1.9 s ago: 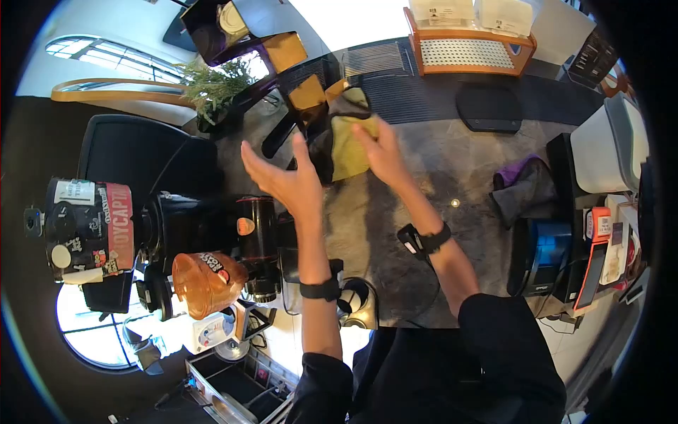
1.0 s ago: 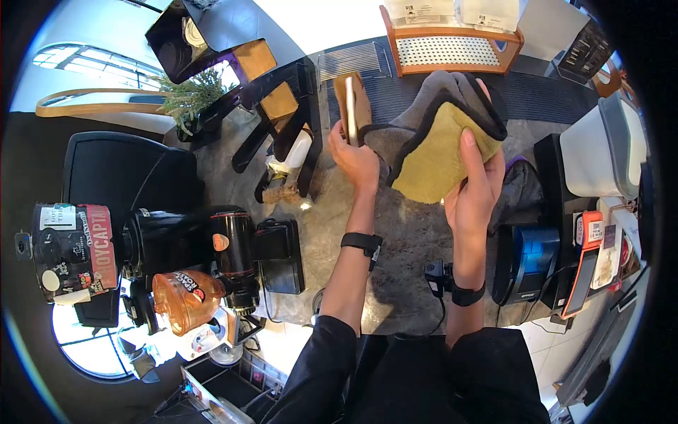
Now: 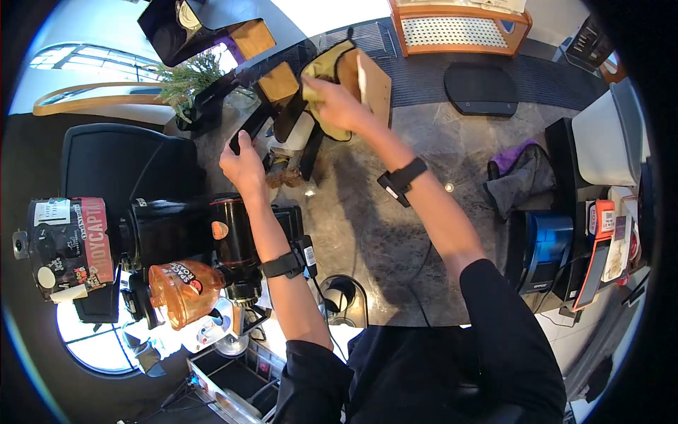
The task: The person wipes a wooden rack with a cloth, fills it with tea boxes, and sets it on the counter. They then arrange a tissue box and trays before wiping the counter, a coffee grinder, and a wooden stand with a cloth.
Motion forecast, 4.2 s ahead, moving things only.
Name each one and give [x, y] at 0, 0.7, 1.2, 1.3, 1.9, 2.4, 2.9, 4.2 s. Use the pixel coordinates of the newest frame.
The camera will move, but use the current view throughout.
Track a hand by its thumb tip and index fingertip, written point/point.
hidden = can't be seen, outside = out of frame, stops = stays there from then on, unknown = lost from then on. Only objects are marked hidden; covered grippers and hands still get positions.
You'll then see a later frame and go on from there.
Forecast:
yellow and grey cleaning cloth: [326, 85] [331, 138] [334, 152] [330, 143] [386, 100] [336, 131] [345, 110] [289, 125]
left hand: [243, 133]/[244, 134] [231, 135]/[242, 131] [232, 134]/[243, 131] [232, 134]/[243, 131] [233, 133]/[242, 130] [237, 135]/[243, 126] [241, 134]/[244, 126] [218, 140]/[253, 134]
right hand: [314, 105]/[304, 71] [330, 138]/[323, 109] [333, 156]/[323, 125] [334, 161]/[323, 132] [385, 108]/[396, 77] [326, 154]/[320, 121] [348, 110]/[357, 78] [278, 111]/[271, 100]

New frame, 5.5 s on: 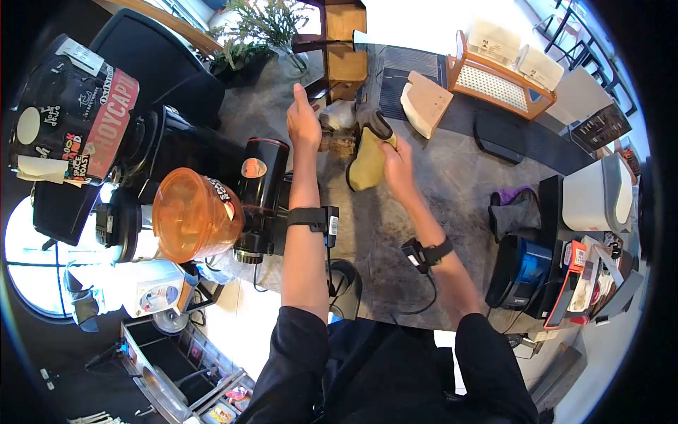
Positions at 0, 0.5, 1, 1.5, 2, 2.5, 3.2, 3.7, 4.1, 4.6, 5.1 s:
yellow and grey cleaning cloth: [369, 152] [356, 115] [355, 98] [348, 99] [360, 106] [454, 37] [368, 45] [371, 54] [394, 70] [384, 57] [385, 62]
left hand: [294, 85]/[312, 96] [295, 85]/[311, 96] [295, 85]/[312, 95] [296, 86]/[315, 99] [295, 86]/[313, 100] [294, 86]/[311, 103] [293, 86]/[311, 99] [293, 85]/[306, 95] [319, 64]/[302, 53] [366, 39]/[346, 42] [359, 39]/[346, 44]
right hand: [375, 151]/[369, 128] [362, 98]/[352, 78] [337, 79]/[344, 80] [336, 82]/[325, 86] [371, 62]/[354, 52] [473, 19]/[461, 12] [373, 33]/[372, 30] [388, 47]/[388, 41] [405, 59]/[402, 55] [369, 71]/[370, 47] [374, 71]/[374, 48]

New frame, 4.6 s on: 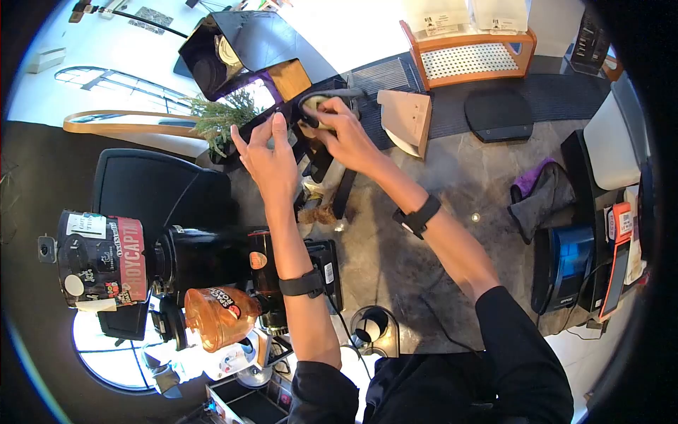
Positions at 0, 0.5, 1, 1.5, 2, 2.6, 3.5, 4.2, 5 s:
yellow and grey cleaning cloth: [321, 111] [327, 113] [314, 122] [278, 88] [307, 95] [274, 104] [282, 103] [232, 145] [239, 141]
left hand: [282, 116]/[277, 120] [279, 117]/[280, 120] [278, 117]/[278, 122] [277, 115]/[278, 117] [275, 115]/[277, 116] [272, 118]/[276, 116] [304, 168]/[248, 175] [309, 179]/[263, 177] [310, 182]/[267, 184]
right hand: [314, 134]/[302, 110] [319, 131]/[307, 108] [304, 149]/[292, 124] [278, 70]/[273, 44] [308, 77]/[310, 65] [287, 65]/[288, 79] [290, 95]/[295, 94] [245, 131]/[263, 114] [252, 117]/[267, 102]

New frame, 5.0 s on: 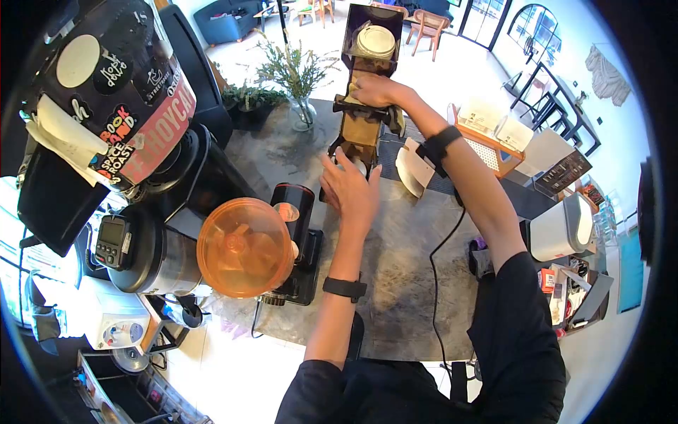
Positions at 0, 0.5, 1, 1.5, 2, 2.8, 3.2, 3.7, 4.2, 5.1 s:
yellow and grey cleaning cloth: [369, 104] [464, 130] [396, 205] [390, 234] [392, 234] [410, 266] stops
wooden coffee filter holder with paper filters: [414, 167] [414, 167] [414, 167] [414, 167] [414, 167] [414, 167] [417, 166] [387, 163] [382, 158] [384, 153]
left hand: [377, 169]/[336, 150] [379, 188]/[335, 163] [369, 205]/[323, 182] [373, 207]/[330, 181] [369, 207]/[328, 181] [376, 201]/[339, 179] [372, 197]/[337, 181] stops
right hand: [351, 95]/[360, 93] [484, 99]/[461, 99] [383, 192]/[378, 199] [394, 210]/[390, 217] [398, 214]/[393, 218] [411, 229]/[418, 222] [426, 184]/[436, 175] [397, 186]/[402, 183] [392, 181]/[396, 178] [391, 175]/[398, 170]

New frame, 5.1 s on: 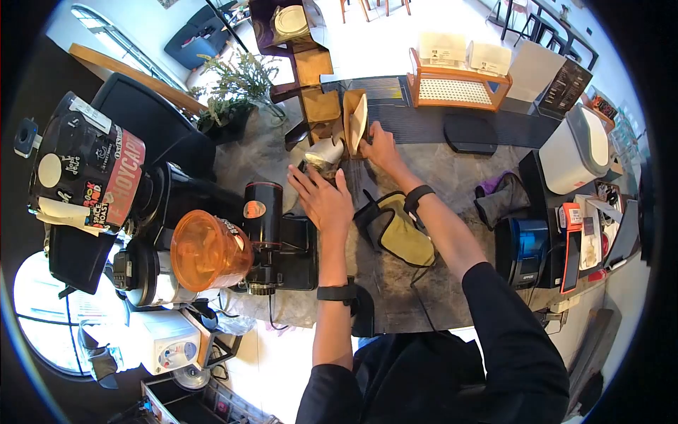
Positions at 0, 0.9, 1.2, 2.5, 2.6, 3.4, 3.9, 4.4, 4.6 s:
right hand: [365, 141]/[372, 134] [358, 139]/[366, 139] [355, 138]/[360, 130] [359, 135]/[369, 121] [366, 130]/[378, 112] [367, 141]/[371, 123] [368, 139]/[370, 120] [367, 139]/[373, 121] [370, 160]/[375, 138]

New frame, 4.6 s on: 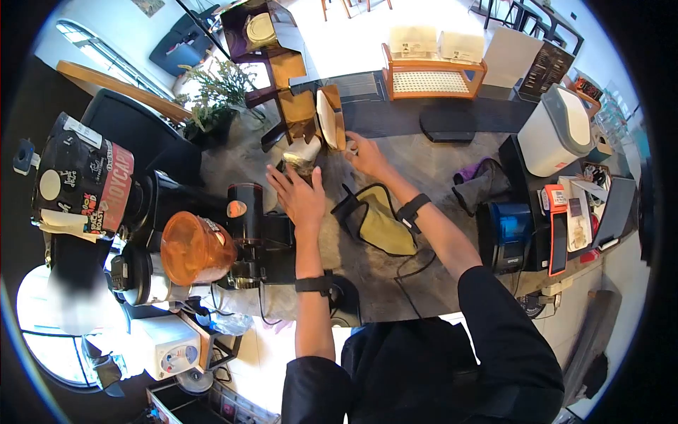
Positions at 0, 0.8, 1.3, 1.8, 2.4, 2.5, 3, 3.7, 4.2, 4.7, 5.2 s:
yellow and grey cleaning cloth: [377, 220] [413, 247] [403, 226] [392, 334] [409, 239] [384, 205] [312, 230] [450, 255] [420, 315] [354, 291] [326, 311]
left hand: [317, 170]/[284, 165] [345, 302]/[324, 274] [332, 334]/[313, 319] [328, 332]/[314, 315] [323, 310]/[320, 301] [320, 307]/[318, 299] [320, 303]/[320, 299] [326, 309]/[323, 303] [326, 314]/[320, 304] [334, 314]/[319, 294] [328, 315]/[303, 289]
right hand: [346, 155]/[350, 133] [435, 234]/[433, 234] [396, 235]/[400, 215] [406, 328]/[402, 312] [408, 244]/[418, 224] [385, 215]/[388, 195] [332, 237]/[315, 228] [463, 267]/[459, 249] [428, 322]/[431, 302] [369, 297]/[359, 281] [337, 310]/[323, 299]

